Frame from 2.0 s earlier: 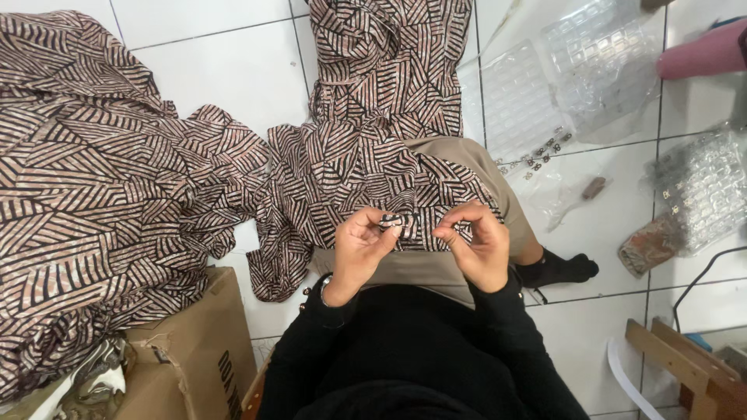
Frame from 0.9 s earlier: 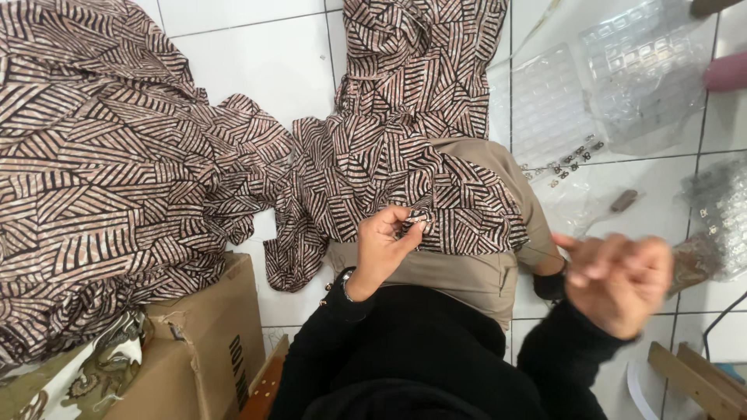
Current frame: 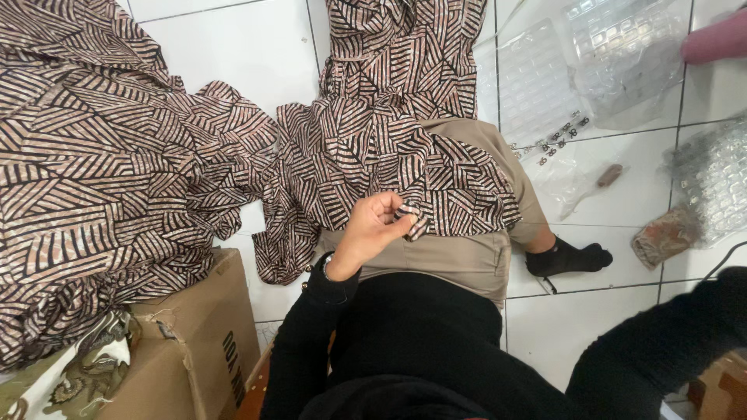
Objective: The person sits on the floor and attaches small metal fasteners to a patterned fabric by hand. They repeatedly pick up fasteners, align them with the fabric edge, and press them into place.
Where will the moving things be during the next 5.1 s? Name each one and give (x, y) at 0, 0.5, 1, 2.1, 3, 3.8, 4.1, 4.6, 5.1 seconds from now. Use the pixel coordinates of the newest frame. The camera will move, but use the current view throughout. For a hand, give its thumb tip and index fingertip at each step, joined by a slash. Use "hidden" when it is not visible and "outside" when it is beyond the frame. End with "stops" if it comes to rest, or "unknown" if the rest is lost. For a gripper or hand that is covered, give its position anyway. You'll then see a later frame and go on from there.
brown and black patterned garment: (388, 128) (383, 131) (381, 137) (391, 127) (403, 116) (417, 120) (424, 127) (421, 122) (415, 120)
sewing needle with thread: (619, 226) (536, 224) (431, 221) hidden (421, 233) hidden hidden hidden hidden
left hand: (412, 220)/(409, 217) (410, 220)/(413, 212) (414, 229)/(421, 224) (334, 173)/(335, 181) (398, 235)/(391, 228) (412, 237)/(408, 233) (407, 252)/(424, 251) (404, 246)/(413, 252) (403, 238)/(404, 227)
right hand: (742, 196)/outside (562, 184)/(558, 188) (451, 215)/(442, 214) (724, 375)/(721, 382) (429, 238)/(433, 230) (434, 236)/(448, 215) (441, 251)/(436, 241) (431, 256)/(432, 253) (439, 243)/(436, 234)

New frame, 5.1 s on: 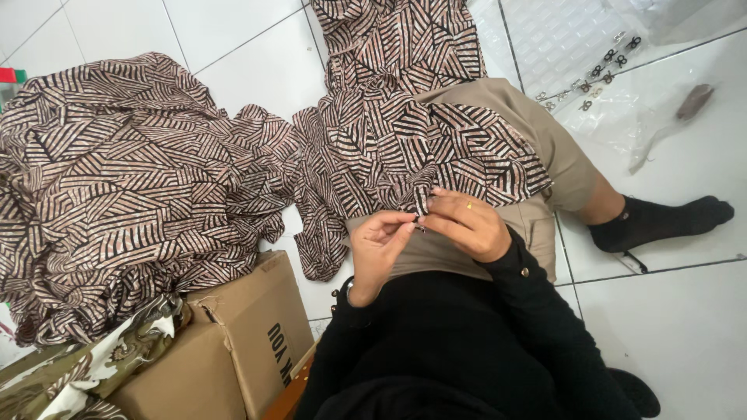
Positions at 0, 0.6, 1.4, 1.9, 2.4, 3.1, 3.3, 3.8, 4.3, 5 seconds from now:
left hand: (409, 225)/(408, 215) (409, 231)/(414, 219) (405, 218)/(398, 212) (404, 214)/(400, 213) (403, 217)/(404, 216) (407, 218)/(406, 217) (404, 216)/(403, 215) (403, 219)/(403, 215) (402, 221)/(403, 218) (407, 244)/(415, 243)
right hand: (434, 224)/(426, 215) (431, 233)/(439, 211) (439, 204)/(443, 202) (420, 233)/(419, 224) (433, 231)/(421, 224) (430, 235)/(426, 235) (427, 238)/(426, 238) (428, 237)/(427, 243) (428, 238)/(425, 242) (441, 221)/(426, 210)

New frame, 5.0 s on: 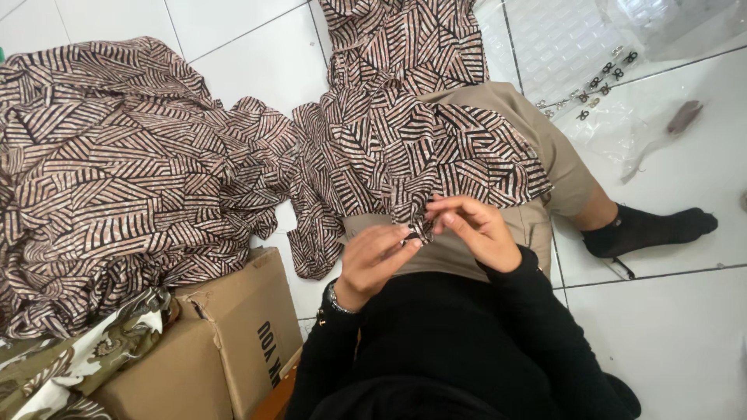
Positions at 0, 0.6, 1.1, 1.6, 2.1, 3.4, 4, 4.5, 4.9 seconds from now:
brown and black patterned garment: (397, 105) (389, 103) (353, 108) (322, 113) (324, 115) (316, 117) (320, 113) (334, 111) (368, 112)
sewing needle with thread: hidden hidden hidden (386, 200) hidden (375, 229) (379, 228) hidden hidden
left hand: (408, 241)/(416, 239) (393, 205)/(393, 203) (377, 203)/(372, 201) (364, 215)/(355, 202) (366, 215)/(362, 211) (369, 227)/(363, 216) (372, 229)/(364, 222) (374, 229)/(368, 222) (360, 223)/(348, 218)
right hand: (442, 220)/(427, 208) (564, 223)/(557, 211) outside (399, 216)/(399, 215) (395, 216)/(400, 214) (390, 222)/(374, 222) (394, 224)/(380, 219) (382, 247)/(366, 244) (506, 270)/(501, 271)

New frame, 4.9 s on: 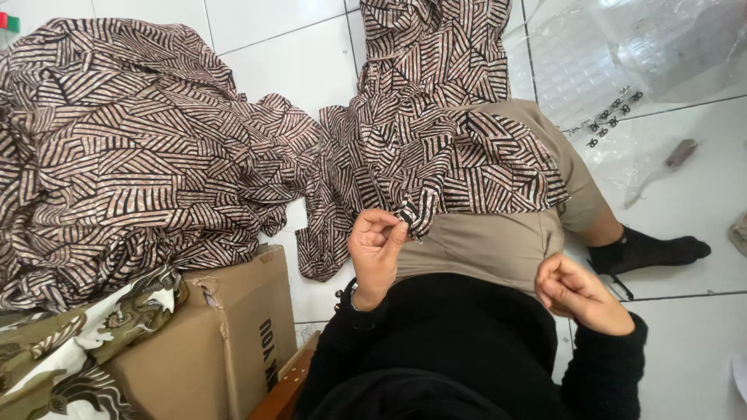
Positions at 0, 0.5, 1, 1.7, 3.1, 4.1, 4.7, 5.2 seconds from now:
brown and black patterned garment: (425, 117) (431, 113) (425, 128) (415, 115) (387, 121) stops
left hand: (404, 226)/(393, 220) (403, 233)/(392, 229) (398, 220)/(387, 218) (417, 229)/(407, 225) (419, 221)/(412, 213) (423, 234)/(415, 226) stops
right hand: (546, 280)/(539, 280) (467, 240)/(474, 224) (719, 325)/(737, 322) (455, 244)/(464, 251) outside (451, 220)/(436, 222) stops

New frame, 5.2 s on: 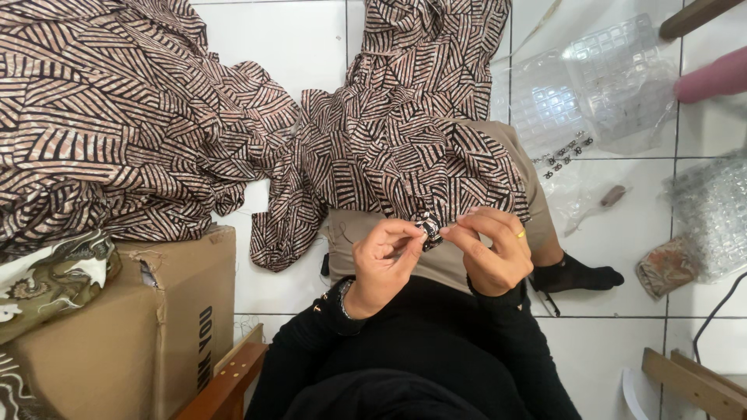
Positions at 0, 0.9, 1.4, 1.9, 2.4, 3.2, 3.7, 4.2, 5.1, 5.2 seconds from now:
brown and black patterned garment: (406, 121) (416, 121) (418, 122) (422, 124) (425, 129) (446, 133) (443, 130) (432, 130) (427, 126) (426, 126)
sewing needle with thread: (438, 232) (441, 229) (439, 230) hidden hidden hidden hidden (592, 351) (460, 242) (465, 241)
left hand: (422, 239)/(417, 230) (420, 238)/(415, 230) (420, 237)/(415, 229) (419, 240)/(416, 230) (408, 230)/(400, 219) (397, 236)/(388, 226) (406, 230)/(398, 222) (412, 228)/(405, 218) (427, 244)/(425, 237) (427, 245)/(425, 238)
right hand: (456, 230)/(446, 228) (463, 219)/(450, 222) (454, 224)/(448, 224) (435, 245)/(438, 234) (478, 310)/(476, 312) (470, 255)/(475, 226) unknown

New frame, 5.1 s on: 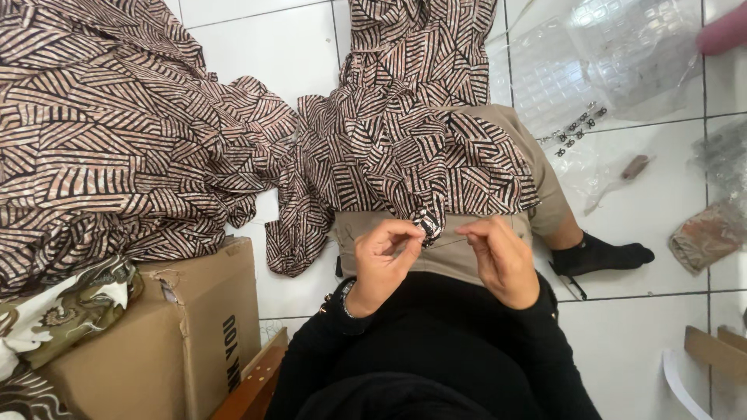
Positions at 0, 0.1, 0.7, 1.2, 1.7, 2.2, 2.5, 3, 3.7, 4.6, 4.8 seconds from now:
sewing needle with thread: (452, 231) (456, 230) (444, 232) (442, 232) hidden hidden hidden (458, 271) (442, 206) (518, 297) hidden
left hand: (421, 237)/(417, 230) (422, 238)/(418, 231) (422, 242)/(418, 233) (423, 241)/(419, 232) (422, 242)/(420, 234) (419, 237)/(417, 229) (418, 236)/(416, 228) (398, 209)/(395, 200) (418, 225)/(417, 216) (419, 216)/(423, 221) (418, 210)/(422, 213)
right hand: (465, 229)/(465, 221) (466, 226)/(468, 223) (459, 231)/(451, 227) (457, 225)/(449, 225) (448, 236)/(447, 232) (438, 247)/(431, 241) (438, 250)/(432, 259) (467, 273)/(463, 272) (452, 203)/(468, 196) (604, 325)/(600, 325) unknown

